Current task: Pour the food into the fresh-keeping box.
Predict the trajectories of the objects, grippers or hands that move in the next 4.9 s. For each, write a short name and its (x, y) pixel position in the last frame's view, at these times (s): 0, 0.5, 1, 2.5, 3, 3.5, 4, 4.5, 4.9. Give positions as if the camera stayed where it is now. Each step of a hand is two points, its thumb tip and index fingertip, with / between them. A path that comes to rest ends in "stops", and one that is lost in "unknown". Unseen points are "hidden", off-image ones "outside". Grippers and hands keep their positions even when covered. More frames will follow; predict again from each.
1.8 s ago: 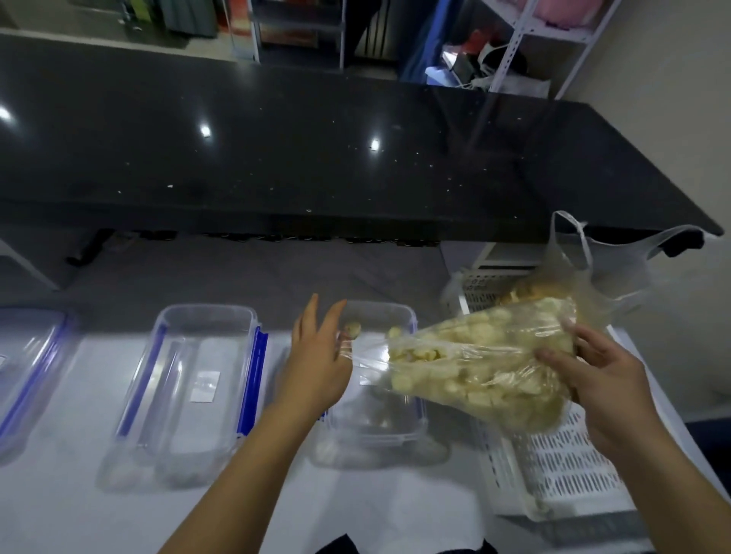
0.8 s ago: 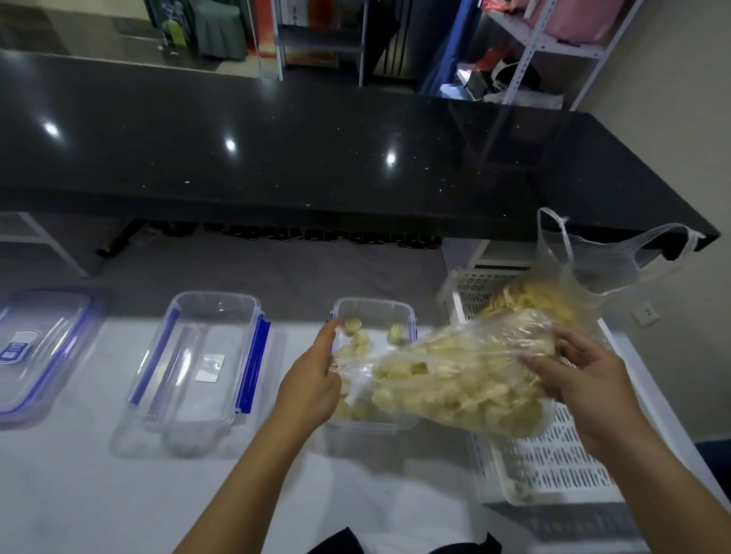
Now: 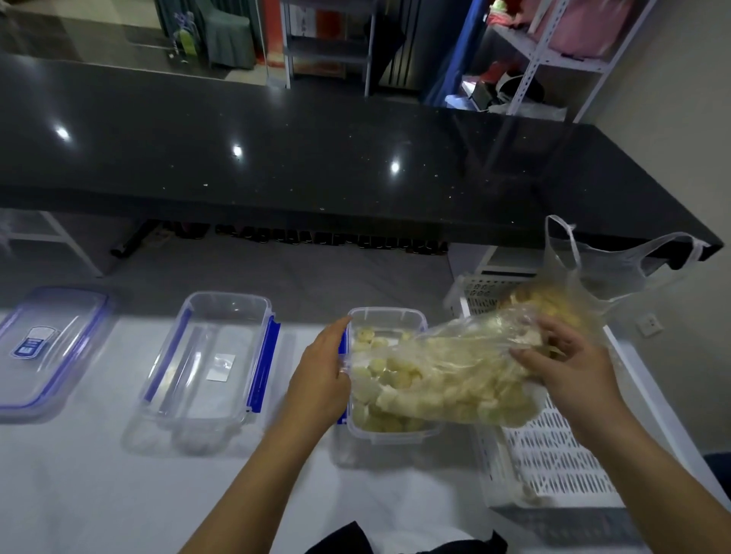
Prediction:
clear plastic bag for pale food chunks: (457, 372) (461, 369) (467, 362) (475, 346) (457, 350) (442, 357) (434, 362) (446, 337) (447, 332)
pale yellow food chunks: (455, 383) (449, 384) (436, 376) (407, 375) (394, 378) (391, 379) (390, 379) (394, 382) (388, 381)
left hand: (340, 366)/(354, 316) (336, 352)/(339, 291) (345, 350)/(346, 287) (386, 389)/(385, 321) (438, 282)/(435, 290) (421, 283)/(428, 282) (417, 285)/(426, 282) (372, 248)/(381, 240) (389, 282)/(391, 251)
right hand: (513, 350)/(526, 311) (524, 351)/(540, 314) (537, 343)/(548, 305) (500, 316)/(505, 270) (462, 333)/(463, 298) (481, 387)/(479, 375) (468, 384)/(460, 380) (520, 289)/(513, 285) (461, 377)/(462, 358)

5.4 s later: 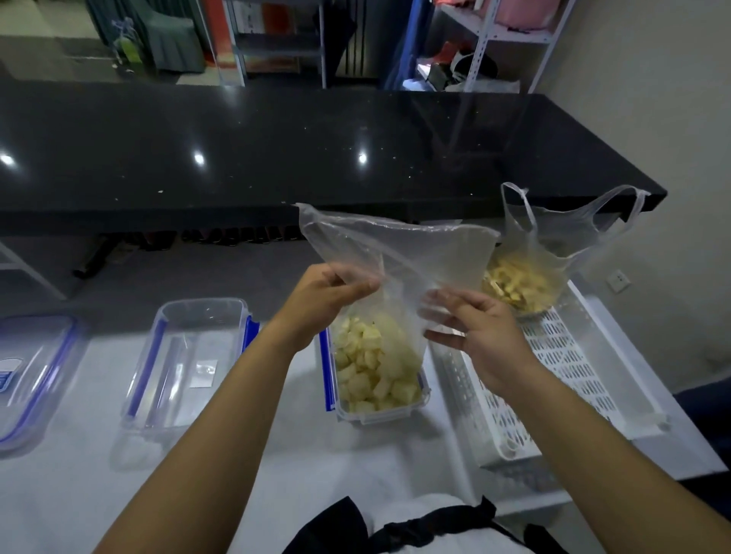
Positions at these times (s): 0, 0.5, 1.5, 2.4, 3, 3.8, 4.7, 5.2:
clear plastic bag for pale food chunks: (397, 274) (391, 243) (514, 340) (526, 379) (537, 373) stops
clear plastic bag for yellow food sticks: (537, 263) (537, 263) (537, 263) (537, 263) (541, 259) (625, 295) outside outside
yellow dried tofu sticks: (520, 282) (520, 282) (520, 282) (520, 282) (651, 268) (679, 310) hidden outside
left hand: (376, 281)/(384, 281) (355, 254)/(362, 255) (444, 332)/(429, 275) (541, 407)/(523, 369) (545, 211)/(512, 211) (648, 212)/(686, 159) (432, 399)/(257, 229) unknown
right hand: (441, 295)/(430, 293) (438, 267)/(426, 268) (594, 322)/(598, 325) (569, 394)/(551, 359) (628, 202)/(616, 209) (684, 193)/(669, 191) outside outside

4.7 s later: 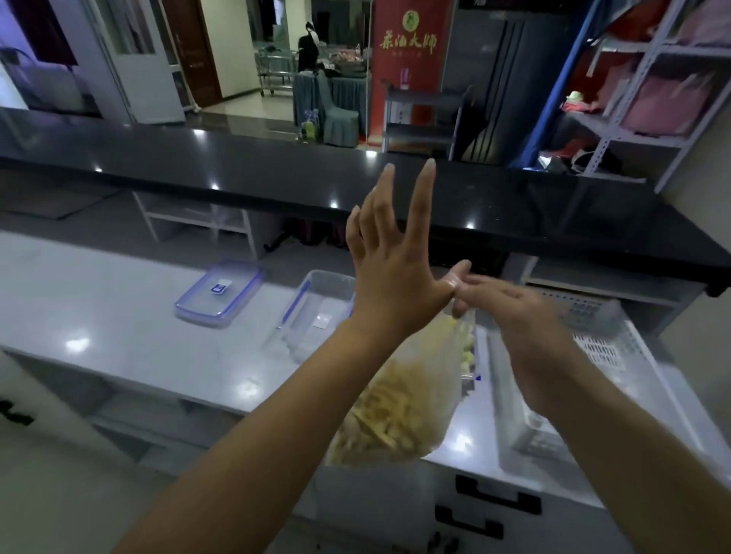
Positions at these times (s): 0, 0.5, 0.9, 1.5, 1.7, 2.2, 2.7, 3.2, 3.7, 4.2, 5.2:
clear plastic bag for yellow food sticks: (405, 394) (349, 372) (309, 331) (372, 303) (374, 310) (381, 286) (375, 289) (372, 283) (357, 275) (348, 259) (328, 286)
yellow dried tofu sticks: (388, 414) (357, 393) (321, 361) (396, 319) (396, 326) (402, 299) (394, 300) (393, 294) (373, 287) (352, 284) (324, 309)
left hand: (468, 262)/(424, 170) (368, 209)/(300, 139) (291, 194)/(262, 156) (289, 267)/(281, 240) (296, 274)/(292, 251) (301, 267)/(300, 255) (301, 282)/(310, 267) (308, 288)/(311, 266) (310, 299)/(319, 272) (300, 287)/(300, 269) (297, 274)/(301, 266)
right hand: (456, 286)/(454, 320) (386, 373)/(334, 383) (338, 340)/(325, 338) (370, 296)/(392, 278) (372, 303)/(391, 280) (379, 284)/(397, 245) (371, 280)/(393, 238) (372, 276)/(387, 229) (355, 263)/(365, 218) (345, 255)/(350, 213) (304, 295)/(324, 274)

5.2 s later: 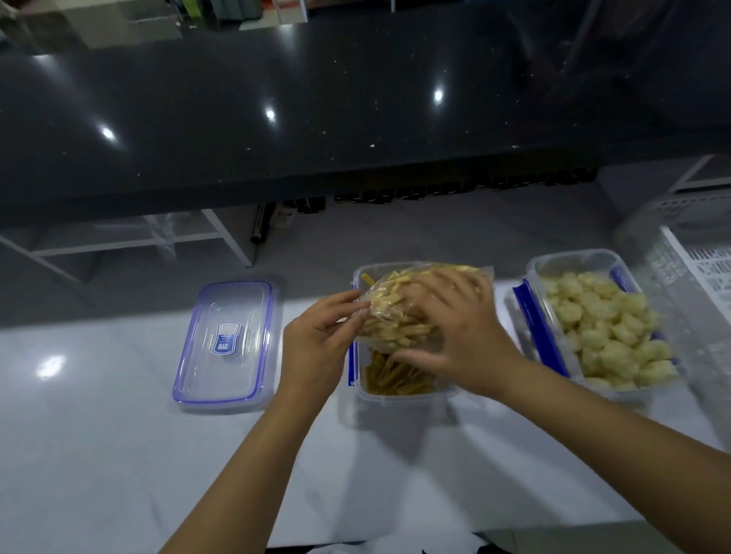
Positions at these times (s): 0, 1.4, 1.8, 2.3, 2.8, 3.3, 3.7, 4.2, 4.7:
clear plastic bag for yellow food sticks: (411, 303) (406, 295) (405, 288) (415, 280) (440, 257) (430, 251) (428, 245) (450, 240) (495, 223)
yellow dried tofu sticks: (400, 326) (407, 318) (404, 325) (407, 326) (417, 332) (414, 336) (413, 343) (413, 341) (411, 332)
left hand: (365, 311)/(371, 298) (362, 310)/(353, 287) (356, 284)/(353, 277) (373, 289)/(371, 272) (380, 266)/(387, 259) (380, 285)/(386, 276) (385, 273)/(392, 268) (380, 286)/(387, 279) (383, 272)/(393, 266)
right hand: (396, 347)/(403, 290) (458, 300)/(464, 263) (464, 259)/(460, 252) (481, 271)/(470, 268) (516, 274)/(505, 268) (469, 297)/(466, 287) (465, 280)/(455, 283) (472, 287)/(474, 273) (518, 253)/(510, 253)

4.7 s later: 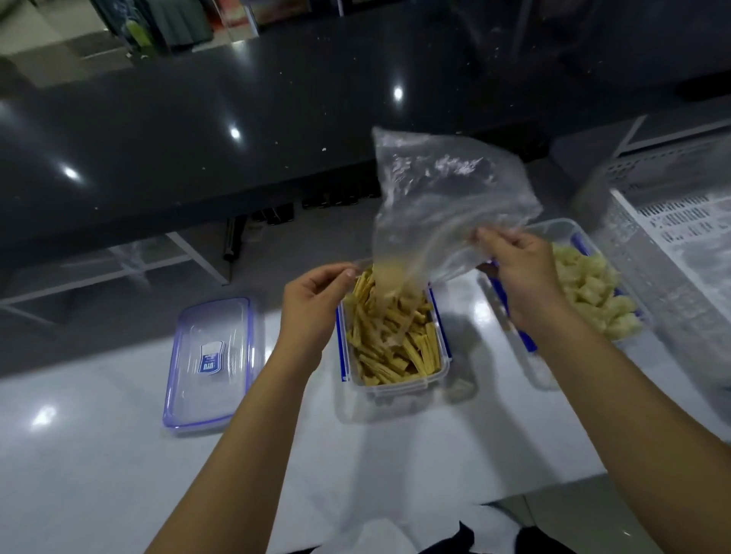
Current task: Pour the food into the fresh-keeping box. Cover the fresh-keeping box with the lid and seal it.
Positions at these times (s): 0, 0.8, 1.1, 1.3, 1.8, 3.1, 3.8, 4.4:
clear plastic bag for yellow food sticks: (445, 206) (510, 277) (527, 341) (575, 416) outside outside outside outside
left hand: (351, 268)/(358, 261) (364, 347)/(370, 326) (390, 411)/(393, 382) (444, 478)/(428, 401) (667, 518)/(689, 462) outside/(722, 255) (655, 315)/(593, 250) (290, 437)/(219, 413)
right hand: (476, 232)/(468, 233) (553, 306)/(560, 317) (556, 394)/(557, 396) (612, 481)/(617, 481) outside outside (714, 287)/(677, 230) (365, 451)/(340, 389)

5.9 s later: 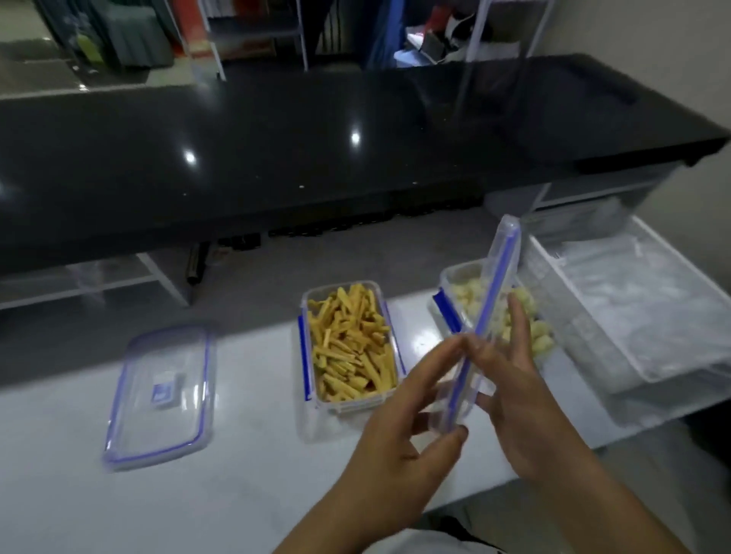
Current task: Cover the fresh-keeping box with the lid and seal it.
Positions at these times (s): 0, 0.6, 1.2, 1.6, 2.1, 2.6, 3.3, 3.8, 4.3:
small clear box with blue latches: (497, 314) (499, 316) (490, 350) (499, 380) (504, 378) (499, 383) (499, 362) stops
small clear lid with blue rim: (482, 323) (685, 311) (637, 363) (609, 392) (532, 374) (506, 378) (498, 357) stops
pale yellow food chunks: (506, 316) (505, 319) (495, 347) (503, 377) (505, 376) (502, 377) (503, 365) stops
left hand: (455, 417)/(449, 333) (485, 342)/(463, 310) (480, 379)/(454, 337) (475, 410)/(469, 363) (478, 400)/(464, 366) (484, 405)/(457, 365) (482, 379)/(448, 331) stops
right hand: (457, 356)/(497, 280) (685, 344)/(703, 261) (627, 395)/(642, 315) (589, 418)/(617, 343) (501, 397)/(550, 331) (495, 405)/(514, 350) (531, 391)/(519, 341) (545, 365)/(546, 322) (538, 372)/(534, 332)

